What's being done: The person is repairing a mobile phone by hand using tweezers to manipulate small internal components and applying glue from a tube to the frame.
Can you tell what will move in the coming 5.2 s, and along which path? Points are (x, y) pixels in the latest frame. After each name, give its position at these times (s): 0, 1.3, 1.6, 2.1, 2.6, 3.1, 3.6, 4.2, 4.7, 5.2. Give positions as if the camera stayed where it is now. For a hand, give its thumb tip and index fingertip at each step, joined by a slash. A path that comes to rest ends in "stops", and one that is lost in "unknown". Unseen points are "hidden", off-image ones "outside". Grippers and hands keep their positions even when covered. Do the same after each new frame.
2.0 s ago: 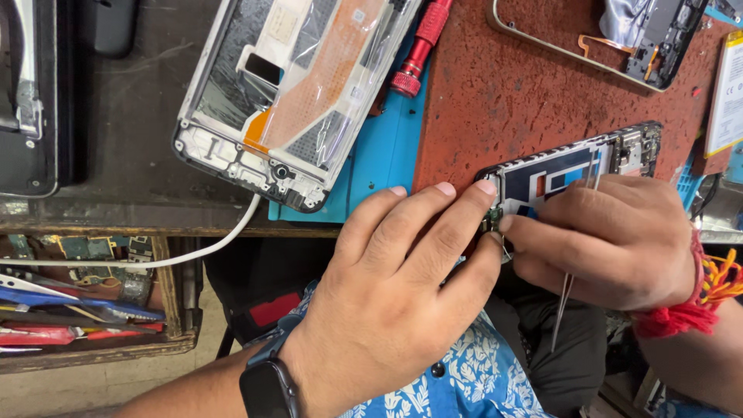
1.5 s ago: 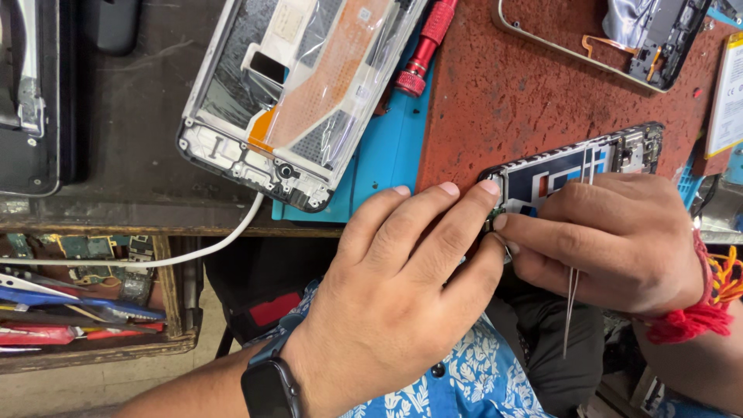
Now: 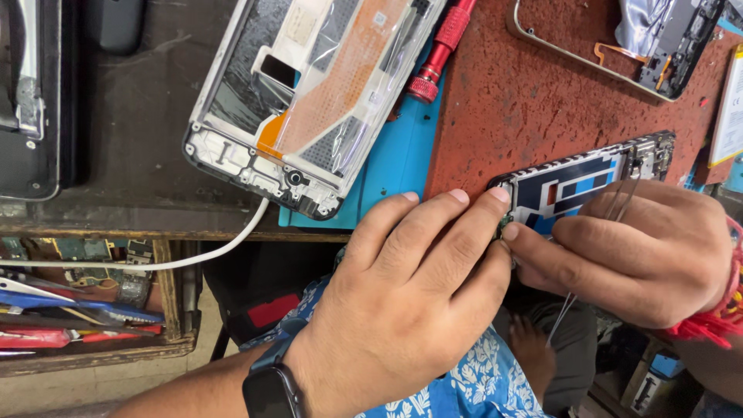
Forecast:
opened phone chassis with blue adhesive strips: (583, 195) (578, 193) (580, 195) (589, 205) (599, 211) (626, 221) (630, 223) (674, 236) (664, 232) (662, 228)
metal tweezers: (592, 258) (589, 251) (590, 254) (631, 260) (642, 294) (615, 303) (613, 290) (636, 360) (662, 342) (631, 326)
left hand: (485, 286)/(496, 246) (483, 283)/(492, 247) (483, 282)/(495, 248) (486, 289)/(507, 252) (534, 318)/(506, 213) (534, 273)/(538, 214) (529, 280)/(537, 235) (530, 291)/(573, 243) (529, 284)/(566, 243) (534, 282)/(561, 240)
right hand: (525, 267)/(513, 237) (517, 269)/(514, 236) (530, 267)/(515, 240) (545, 265)/(550, 251) (554, 272)/(567, 267) (560, 273)/(561, 268) (548, 275)/(549, 266) (580, 317)/(626, 324) (630, 340)/(658, 342) (550, 303)/(606, 310)

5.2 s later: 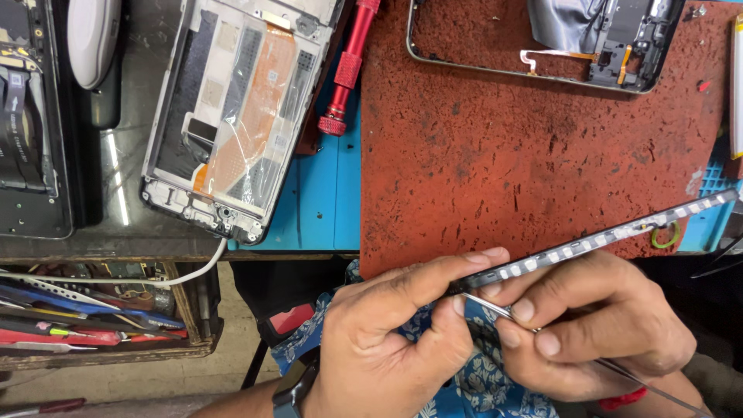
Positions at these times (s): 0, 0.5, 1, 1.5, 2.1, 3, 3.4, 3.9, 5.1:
opened phone chassis with blue adhesive strips: (594, 242) (594, 241) (590, 243) (592, 242) (591, 240) (588, 237) (588, 244) (594, 231) (615, 224)
metal tweezers: (580, 352) (582, 351) (582, 352) (579, 353) (575, 351) (573, 350) (573, 352) hidden (585, 384)
left hand: (463, 300)/(482, 256) (467, 302)/(481, 265) (462, 300)/(484, 255) (461, 300)/(482, 257) (463, 299)/(481, 256) (464, 295)/(482, 249) (461, 301)/(478, 262) (457, 297)/(476, 251) (482, 325)/(500, 298)
right hand: (497, 322)/(551, 332) (498, 318)/(554, 330) (497, 319)/(549, 332) (525, 338)/(561, 330) (491, 315)/(543, 328) (490, 313)/(547, 327) (478, 315)/(536, 327) (702, 410)/(654, 355) (492, 316)/(508, 293)

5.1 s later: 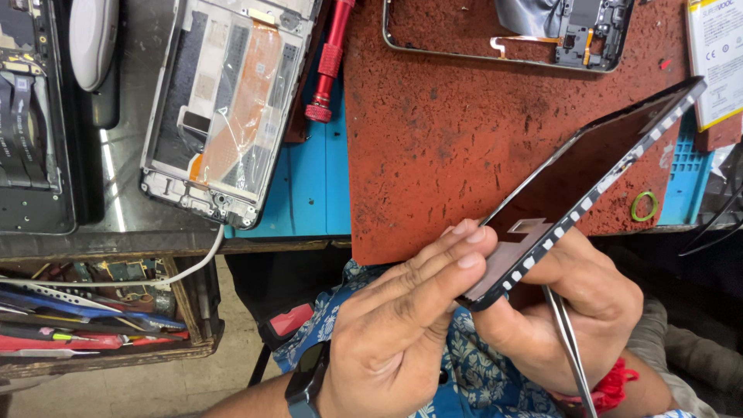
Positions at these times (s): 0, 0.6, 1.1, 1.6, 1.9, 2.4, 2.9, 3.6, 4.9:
opened phone chassis with blue adhesive strips: (580, 186) (579, 186) (580, 185) (581, 184) (581, 184) (577, 181) (544, 160) (508, 204) (504, 192)
metal tweezers: (569, 343) (572, 339) (573, 341) (578, 339) (577, 337) (581, 334) (574, 328) (580, 326) (523, 350)
left hand: (465, 289)/(478, 258) (458, 296)/(480, 265) (460, 298)/(482, 261) (463, 295)/(488, 255) (465, 295)/(486, 254) (459, 293)/(479, 253) (442, 286)/(447, 232) (412, 266)/(414, 194) (392, 295)/(420, 262)
right hand: (479, 289)/(492, 264) (479, 287)/(493, 264) (475, 282)/(492, 262) (473, 279)/(492, 260) (474, 280)/(493, 262) (474, 285)/(489, 262) (476, 275)/(480, 253) (491, 292)/(521, 284) (461, 309)/(493, 317)

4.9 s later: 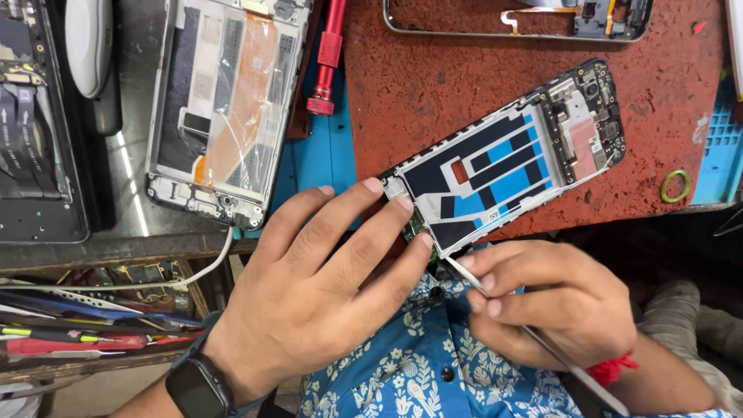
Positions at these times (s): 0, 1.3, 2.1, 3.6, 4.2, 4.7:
metal tweezers: (534, 334) (496, 292) (522, 288) (472, 309) (484, 319) (528, 343)
left hand: (393, 279)/(421, 243) (403, 276)/(412, 238) (401, 274)/(412, 239) (405, 273)/(411, 243) (407, 274)/(415, 248) (412, 278)/(427, 246)
right hand: (468, 293)/(501, 300) (448, 259)/(444, 251) (475, 283)/(468, 266) (426, 282)/(449, 293) (441, 291)/(467, 297) (484, 280)/(499, 292)

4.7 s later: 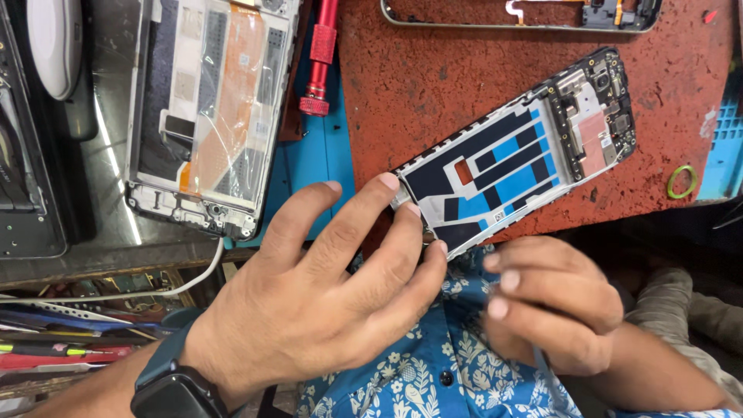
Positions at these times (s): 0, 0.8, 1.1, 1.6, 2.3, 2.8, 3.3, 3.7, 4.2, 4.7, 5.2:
opened phone chassis with blue adhesive strips: (513, 157) (511, 160) (512, 161) (512, 158) (508, 157) (510, 160) (505, 159) (501, 161) (498, 158) (493, 162) (501, 162)
metal tweezers: (534, 346) (526, 352) (518, 339) (513, 333) (509, 328) (495, 329) (508, 336) (579, 339) (520, 310) (578, 342) (549, 341)
right hand: (486, 280)/(503, 293) (459, 313)/(501, 312) (455, 291)/(492, 296) (452, 285)/(485, 294) (450, 283)/(479, 292) (445, 295)/(466, 301) (449, 296)/(477, 300) (513, 263)/(510, 267) (475, 256)/(466, 235) (499, 288)/(495, 269) (467, 284)/(502, 296)

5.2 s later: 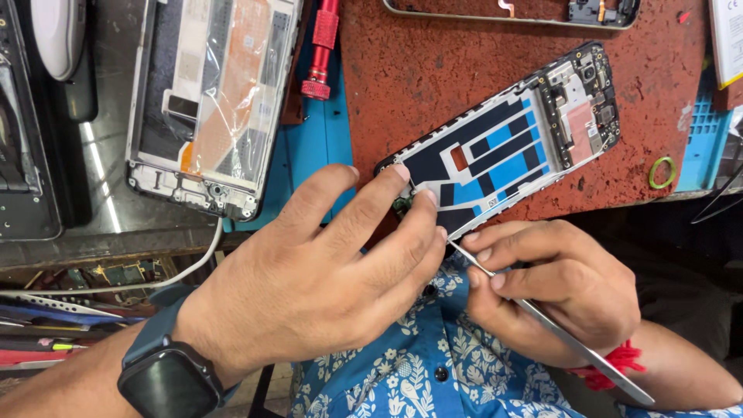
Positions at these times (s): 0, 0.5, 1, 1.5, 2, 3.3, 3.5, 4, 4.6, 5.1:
metal tweezers: (548, 323) (527, 335) (556, 327) (537, 313) (522, 305) (561, 275) (549, 270) (644, 294) (644, 242) (616, 219)
left hand: (410, 274)/(424, 231) (407, 273)/(423, 227) (404, 278)/(422, 228) (414, 268)/(432, 236) (409, 268)/(415, 242) (425, 271)/(454, 222) (425, 266)/(454, 222) (428, 263)/(452, 218) unknown
right hand: (467, 272)/(502, 280) (457, 276)/(490, 287) (470, 282)/(496, 278) (478, 261)/(472, 224) (466, 256)/(483, 228) (515, 239)/(506, 214) (515, 237)/(514, 212) (558, 228)/(539, 176) (569, 199)/(545, 163) (578, 197)/(566, 174)

